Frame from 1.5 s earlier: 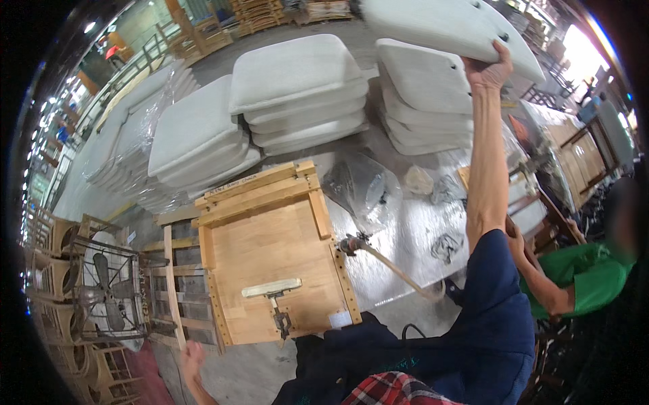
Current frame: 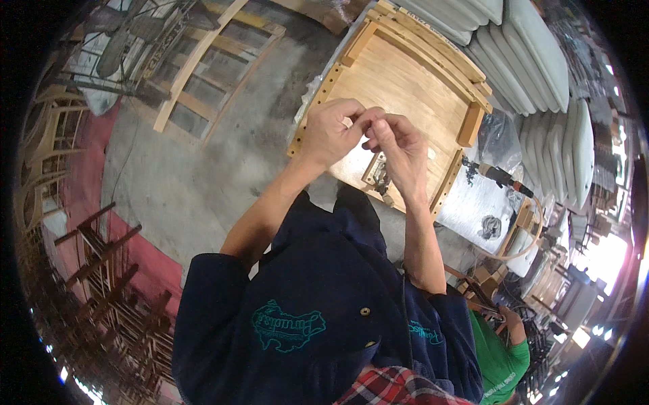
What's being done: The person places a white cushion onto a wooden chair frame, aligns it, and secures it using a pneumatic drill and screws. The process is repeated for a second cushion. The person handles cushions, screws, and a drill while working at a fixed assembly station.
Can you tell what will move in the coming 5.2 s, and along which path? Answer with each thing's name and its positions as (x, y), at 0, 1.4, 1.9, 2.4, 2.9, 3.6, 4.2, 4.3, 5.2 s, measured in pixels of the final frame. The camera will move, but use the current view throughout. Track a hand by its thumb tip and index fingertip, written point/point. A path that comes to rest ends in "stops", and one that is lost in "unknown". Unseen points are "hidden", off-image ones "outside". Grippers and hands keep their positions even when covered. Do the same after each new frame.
white cushion: (537, 53) (544, 49) (581, 74) (404, 84) (378, 127) (390, 117) (401, 115) stops
left hand: (374, 114)/(362, 116) (290, 169)/(285, 176) (367, 57)/(361, 40) (303, 91)/(321, 81) (334, 126)/(341, 122) (396, 150)/(399, 155) stops
right hand: (372, 125)/(370, 122) (521, 34)/(530, 28) unknown

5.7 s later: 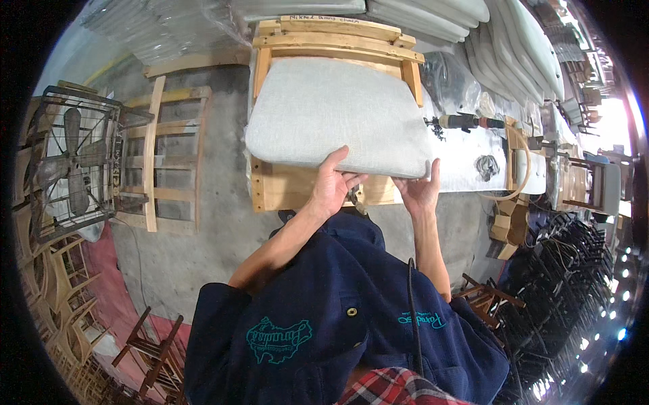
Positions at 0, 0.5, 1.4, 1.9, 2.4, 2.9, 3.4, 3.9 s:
white cushion: (340, 116) (345, 94) (344, 105) (339, 100) (339, 96) (340, 97) (341, 94) (337, 90)
left hand: (342, 148)/(353, 148) (275, 103)/(284, 102) (306, 148)/(298, 140) (304, 147)/(301, 143) (313, 134)/(309, 145) (325, 136)/(316, 142) (320, 135)/(315, 147) (315, 127)/(306, 123)
right hand: (429, 161)/(415, 156) (443, 110)/(432, 102) (417, 138)/(407, 131) (339, 141)/(357, 112) (343, 151)/(347, 112) (349, 149)/(354, 109) (332, 129)/(347, 99) (366, 103)/(376, 91)

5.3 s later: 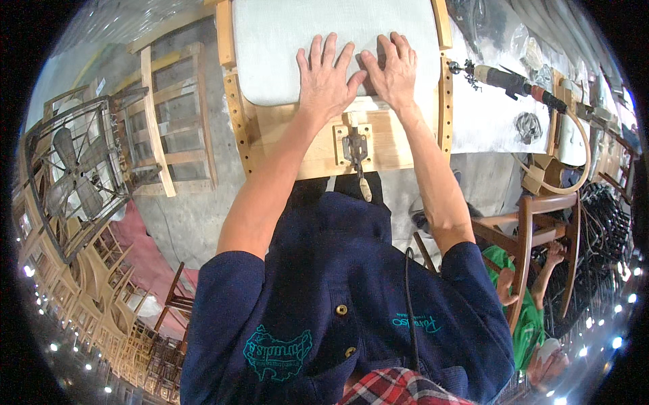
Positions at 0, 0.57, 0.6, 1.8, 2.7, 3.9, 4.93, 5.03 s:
bunch of small black screws: hidden hidden hidden hidden hidden (464, 79) (471, 86) (478, 91)
left hand: (364, 75)/(352, 45) (365, 65)/(356, 39) (366, 65)/(356, 38) (367, 66)/(355, 40) (318, 45)/(288, 14) (311, 45)/(288, 14) (304, 38)/(281, 20) (298, 37)/(287, 30)
right hand: (364, 54)/(382, 36) (373, 48)/(386, 35) (376, 50)/(387, 37) (357, 132)/(370, 109) outside (468, 74)/(475, 68) (478, 85)/(478, 83) (481, 88)/(480, 87)

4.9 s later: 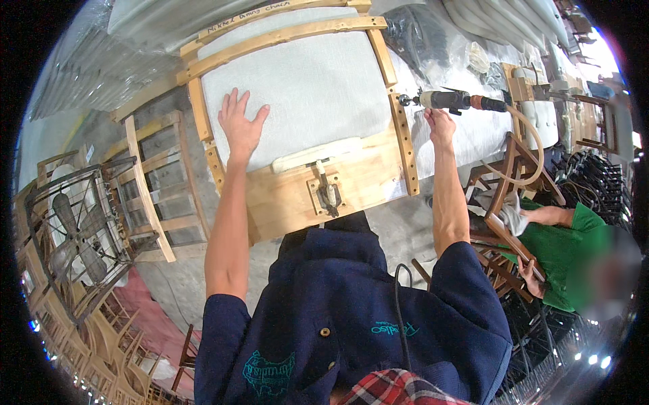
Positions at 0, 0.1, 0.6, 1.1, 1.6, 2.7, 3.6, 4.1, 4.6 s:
bunch of small black screws: (429, 110) (436, 114) (302, 146) (297, 153) (301, 149) hidden (295, 96) stops
left hand: (269, 105)/(248, 90) (264, 105)/(254, 99) (265, 130)/(304, 115) (254, 140)/(308, 118) (250, 140)/(311, 119) (300, 91)/(299, 99) (284, 107)/(269, 92) stops
right hand: (435, 108)/(435, 105) (438, 110)/(437, 109) (314, 144)/(308, 135) (311, 160)/(303, 140) (312, 148)/(303, 140) (428, 110)/(429, 107) (445, 74)/(446, 72) (425, 61)/(431, 55) (423, 62)/(428, 63)

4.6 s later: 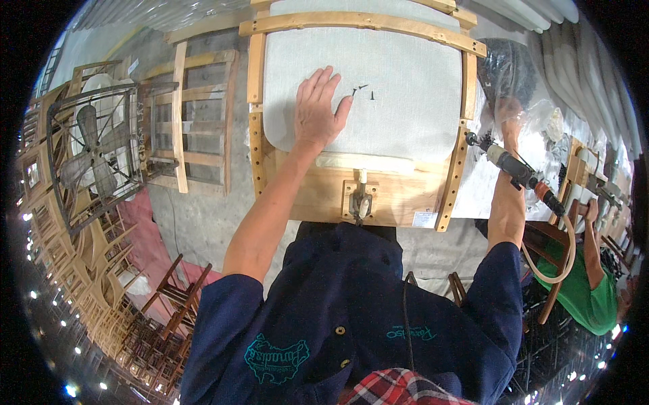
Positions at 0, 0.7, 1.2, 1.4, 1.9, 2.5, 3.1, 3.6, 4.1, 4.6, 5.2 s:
black plastic clip: hidden hidden hidden hidden hidden hidden hidden hidden (409, 106) (406, 78) (404, 79)
right hand: (499, 98)/(503, 100) (511, 121)/(511, 116) (514, 117)/(513, 111) (513, 116)/(513, 110) (515, 113)/(514, 107) (515, 109)/(513, 103) (521, 111)/(515, 107) (511, 143)/(509, 141) (414, 102)/(411, 98) (414, 95)/(416, 79) (493, 181)/(494, 180)

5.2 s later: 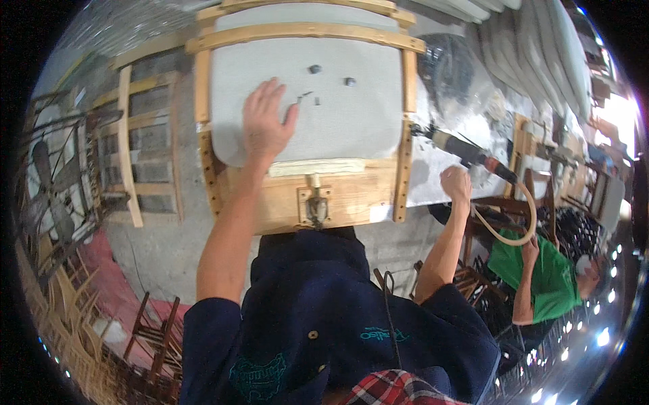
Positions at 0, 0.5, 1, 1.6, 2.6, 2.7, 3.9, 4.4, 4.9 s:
black plastic clip: (314, 69) (314, 69) (314, 69) (314, 69) (314, 69) (314, 69) (245, 42) stops
left hand: (297, 106)/(286, 87) (293, 107)/(282, 87) (271, 83)/(255, 66) (276, 79)/(258, 63) stops
right hand: (443, 168)/(444, 168) (442, 99)/(444, 96) (448, 98)/(447, 94) (401, 161)/(405, 152) (325, 38)/(327, 30) (324, 38)/(327, 31) (257, 38)/(258, 35) (258, 33)/(259, 30) (381, 56)/(384, 56)

